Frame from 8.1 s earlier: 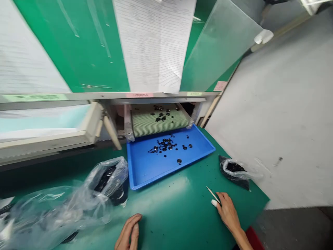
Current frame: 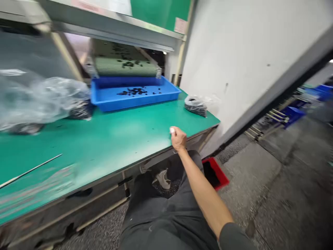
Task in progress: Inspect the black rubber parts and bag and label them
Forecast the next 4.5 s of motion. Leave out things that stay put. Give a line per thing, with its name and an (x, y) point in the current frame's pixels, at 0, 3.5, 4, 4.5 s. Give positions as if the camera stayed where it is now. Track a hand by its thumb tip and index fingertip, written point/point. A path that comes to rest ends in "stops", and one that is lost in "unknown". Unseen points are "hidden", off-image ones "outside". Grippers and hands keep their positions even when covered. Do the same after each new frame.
right hand: (172, 129)/(169, 128) (205, 121)/(202, 120) (202, 121)/(199, 121) (199, 122)/(195, 119)

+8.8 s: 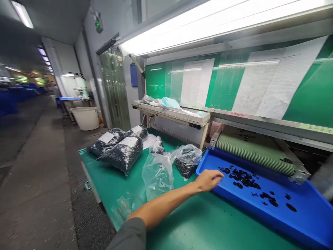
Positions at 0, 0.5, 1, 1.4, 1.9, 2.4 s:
blue plastic tray: (263, 194) (246, 183) (238, 183) (231, 179) (248, 187) (245, 203)
pile of black rubber parts: (245, 179) (243, 174) (246, 180) (251, 180) (251, 183) (253, 200)
left hand: (218, 176)/(222, 175) (202, 163)/(201, 160) (256, 163)/(258, 159) (291, 168)/(292, 163) (204, 161)/(202, 156) (190, 166)/(189, 166)

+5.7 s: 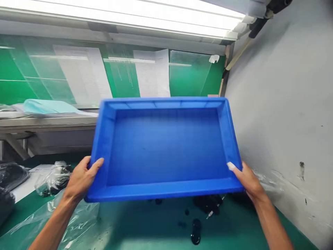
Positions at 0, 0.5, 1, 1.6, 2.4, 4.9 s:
blue plastic tray: (165, 149) (174, 181) (165, 160) (178, 163) stops
pile of black rubber parts: (207, 204) (207, 204) (207, 204) (202, 199) (201, 206) (201, 206)
open clear bag of black parts: (105, 168) (105, 168) (105, 168) (105, 168) (105, 168) (116, 171)
left hand: (105, 161)/(100, 163) (117, 178)/(114, 183) unknown
right hand: (228, 163)/(227, 157) (230, 171)/(228, 175) (206, 155)/(208, 155) (208, 195)/(199, 186) (209, 182)/(202, 179) unknown

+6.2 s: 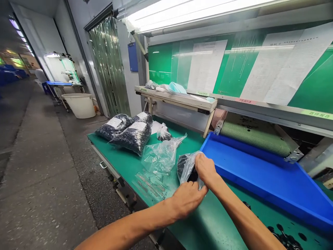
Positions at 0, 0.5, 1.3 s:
open clear bag of black parts: (188, 169) (195, 179) (206, 194)
left hand: (201, 195)/(204, 190) (194, 174)/(190, 171) (187, 152)/(187, 155)
right hand: (199, 162)/(196, 160) (211, 170)/(207, 169) (225, 183)/(223, 182)

